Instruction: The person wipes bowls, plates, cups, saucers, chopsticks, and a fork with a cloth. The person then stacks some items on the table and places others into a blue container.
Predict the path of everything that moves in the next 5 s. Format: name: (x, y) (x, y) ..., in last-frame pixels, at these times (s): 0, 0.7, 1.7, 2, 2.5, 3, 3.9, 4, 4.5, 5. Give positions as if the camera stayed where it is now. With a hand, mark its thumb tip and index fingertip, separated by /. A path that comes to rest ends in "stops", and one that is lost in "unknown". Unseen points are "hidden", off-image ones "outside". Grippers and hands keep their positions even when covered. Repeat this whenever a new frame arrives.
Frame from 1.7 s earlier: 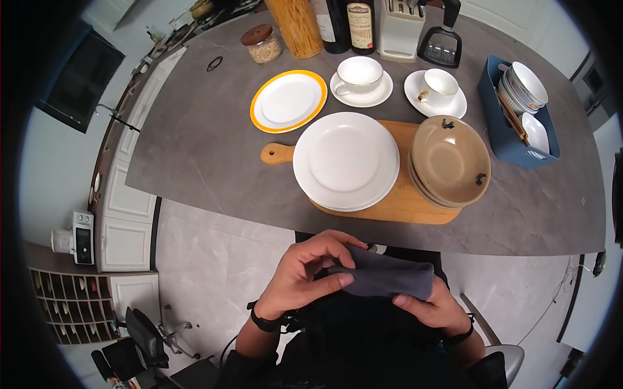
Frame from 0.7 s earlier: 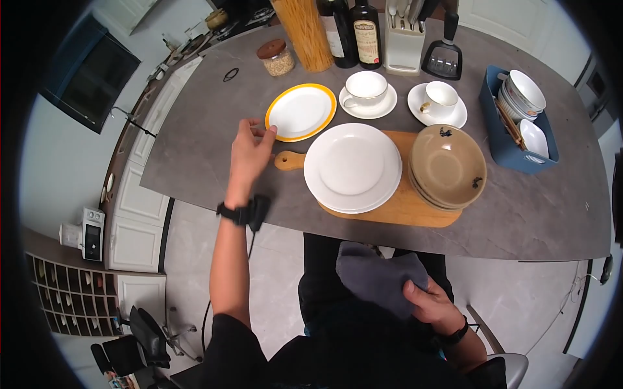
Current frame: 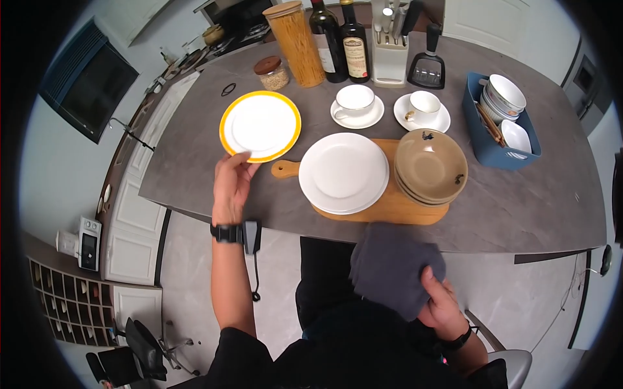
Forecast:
dark gray cloth: (394, 268) (289, 252) (282, 216) (317, 186) (364, 221) (286, 251) (382, 260) (374, 263) (402, 277) (399, 272)
yellow-rimmed plate: (260, 126) (278, 212) (330, 253) (319, 252) (285, 229) (287, 220) (298, 246) (292, 203) (336, 165) (343, 169)
left hand: (247, 151)/(248, 143) (219, 250)/(269, 221) (262, 253)/(290, 224) (278, 256)/(297, 236) (235, 244)/(260, 220) (214, 255)/(254, 223) (244, 225)/(263, 218) (242, 189)/(263, 184) (304, 156)/(310, 158) (308, 161)/(297, 157)
right hand: (425, 269)/(404, 249) (288, 305)/(280, 251) (276, 263)/(276, 219) (305, 208)/(328, 187) (341, 243)/(355, 211) (290, 311)/(267, 274) (395, 226)/(360, 222) (407, 234)/(371, 231) (431, 262)/(406, 252) (424, 259)/(404, 250)

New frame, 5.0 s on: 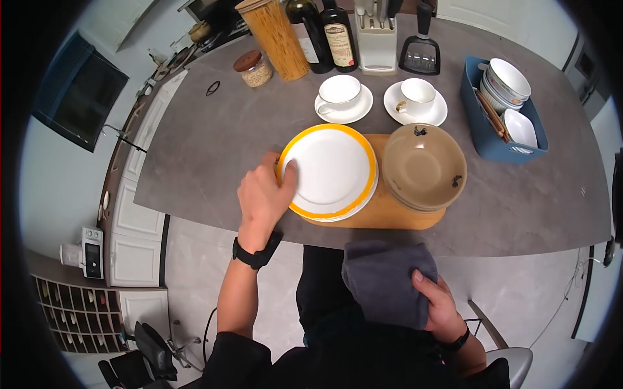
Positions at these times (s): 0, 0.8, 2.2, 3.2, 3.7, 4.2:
dark gray cloth: (389, 282) (349, 275) (476, 217) (438, 239) stops
yellow-rimmed plate: (327, 171) (263, 123) (259, 139) stops
white plate: (362, 204) (362, 204) (313, 171) (229, 124) (248, 125) (250, 125)
left hand: (290, 165)/(278, 160) (234, 126)/(235, 130) (290, 176)/(281, 169) (221, 125)/(223, 124) (247, 132)/(243, 131) (249, 130)/(244, 130)
right hand: (416, 271)/(395, 259) (386, 274)/(373, 259) (497, 197)/(507, 181) (289, 118)/(307, 100) (295, 116)/(303, 110) (300, 117)/(303, 112)

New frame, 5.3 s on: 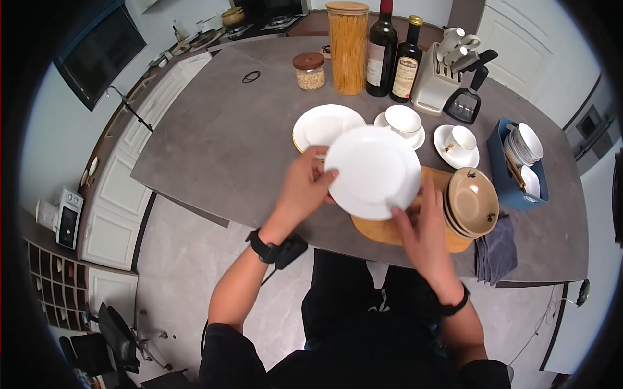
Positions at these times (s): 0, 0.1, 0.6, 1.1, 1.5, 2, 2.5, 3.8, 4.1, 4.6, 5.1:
white plate: (372, 172) (357, 149) (328, 125) (329, 129) (333, 141) stops
tan ceramic bowl: (473, 200) (473, 200) (473, 200) (473, 200) (473, 200) (475, 201) (377, 128) (350, 115) stops
tan ceramic bowl: hidden hidden hidden hidden hidden (475, 204) (475, 204) (475, 204) (475, 204) (473, 203) (470, 185)
left hand: (338, 171)/(333, 155) (321, 152)/(315, 139) (300, 132)/(293, 124) (301, 136)/(294, 129) (351, 164)/(343, 148) (451, 202)/(447, 185) (339, 134)/(339, 123) (302, 118)/(303, 133) (295, 123)/(283, 126) (457, 203)/(451, 188) (443, 182)/(440, 166)
right hand: (398, 211)/(426, 177) (383, 176)/(409, 144) (352, 137)/(366, 126) (348, 142)/(363, 131) (460, 197)/(469, 175) (498, 206)/(499, 202) (402, 126)/(409, 129) (347, 128)/(358, 146) (366, 162)/(380, 163) (494, 210)/(497, 204) (495, 185)/(498, 181)

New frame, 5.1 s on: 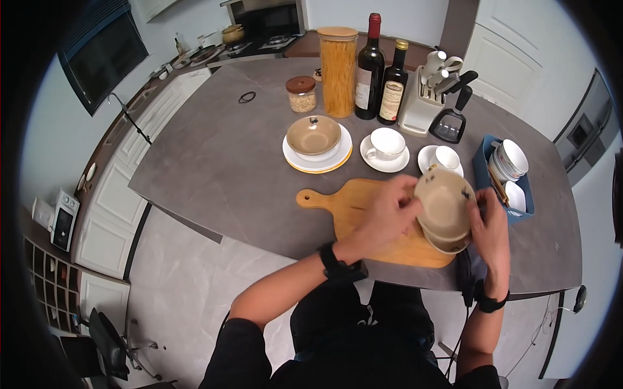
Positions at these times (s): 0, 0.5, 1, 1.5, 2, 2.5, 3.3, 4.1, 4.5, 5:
dark gray cloth: (471, 266) (471, 266) (471, 266) (471, 266) (471, 266) (471, 266) (471, 266) (495, 260) (510, 259) (499, 254)
tan ceramic bowl: (445, 202) (314, 122) (312, 131) (326, 136) (326, 136) (326, 136) (326, 136) hidden hidden hidden
tan ceramic bowl: (448, 246) (448, 246) (448, 246) (448, 246) (377, 150) (310, 126) stops
left hand: (421, 200)/(419, 186) (289, 127)/(295, 122) (289, 131)/(291, 129) (376, 202)/(373, 186) (341, 150)/(336, 138) (285, 127)/(286, 124) (278, 140)/(272, 141) (452, 235)/(451, 221) (488, 256)/(489, 236) (470, 242)/(462, 243)
right hand: (473, 202)/(477, 198) (342, 123)/(343, 122) (334, 131)/(339, 131) (462, 213)/(475, 206) (399, 151)/(397, 145) (334, 119)/(338, 121) (373, 147)/(379, 151) (499, 245)/(508, 238) (493, 266)/(505, 261) (517, 257)/(484, 238)

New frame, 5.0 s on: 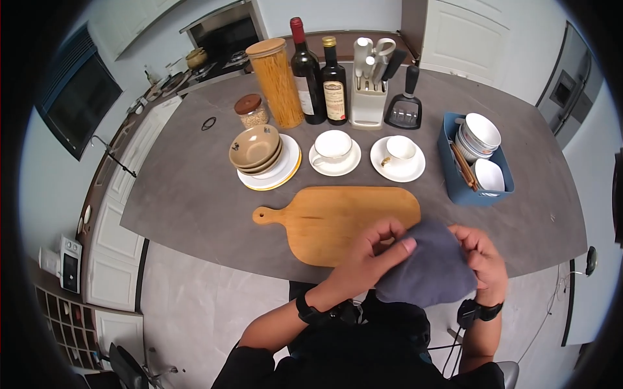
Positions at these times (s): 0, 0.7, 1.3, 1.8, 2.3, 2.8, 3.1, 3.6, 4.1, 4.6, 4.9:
dark gray cloth: (428, 265) (444, 241) (383, 242) (379, 225) (369, 245) (378, 231) (396, 237) (445, 248) (465, 258) (466, 271) (460, 271)
white teacup: (333, 148) (336, 145) (341, 177) (347, 222) (340, 212) (351, 235) (378, 268) (390, 212) (399, 211) stops
white saucer: (335, 164) (335, 164) (335, 164) (335, 164) (335, 164) (335, 164) (335, 164) (335, 164) (335, 164) (341, 157) (331, 144)
left hand: (412, 245)/(405, 245) (336, 158)/(340, 145) (367, 258)/(372, 249) (336, 248)/(347, 219) (344, 245)/(347, 231) (354, 258)/(361, 250) (365, 293)/(373, 285) (383, 237)/(385, 231) (363, 175)/(362, 164) (314, 152)/(311, 145) (307, 152)/(306, 145)
right hand: (472, 258)/(437, 235) (456, 242)/(451, 227) (364, 261)/(359, 222) (391, 211)/(357, 205) (356, 243)/(347, 230) (368, 251)/(369, 207) (390, 228)/(372, 231) (478, 240)/(456, 226) (481, 257)/(467, 245) (482, 268)/(464, 255) (480, 268)/(461, 251)

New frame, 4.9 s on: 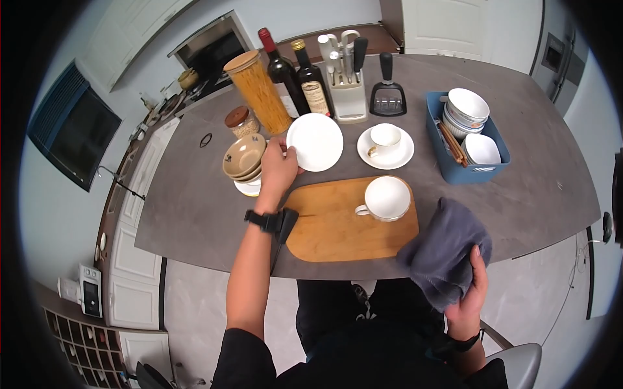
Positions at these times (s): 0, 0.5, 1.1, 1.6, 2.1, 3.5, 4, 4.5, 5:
dark gray cloth: (446, 253) (320, 231) (309, 214) (303, 245) (295, 217) (342, 303) (353, 285) (381, 280) (407, 258)
white saucer: (314, 142) (298, 203) (302, 267) (288, 211) (311, 263) (309, 266) (315, 152) (322, 151) (332, 150)
left hand: (293, 154)/(292, 147) (281, 234)/(296, 209) (266, 235)/(300, 213) (238, 236)/(282, 213) (281, 240)/(291, 217) (290, 247)/(286, 221) (294, 150)/(296, 145) (310, 156)/(302, 151) (369, 231)/(363, 224)
right hand: (477, 247)/(456, 232) (314, 273)/(304, 226) (297, 246)/(266, 206) (308, 292)/(284, 248) (285, 225)/(300, 201) (340, 251)/(311, 249) (370, 267)/(348, 270) (407, 268)/(379, 265) (439, 260)/(411, 245)

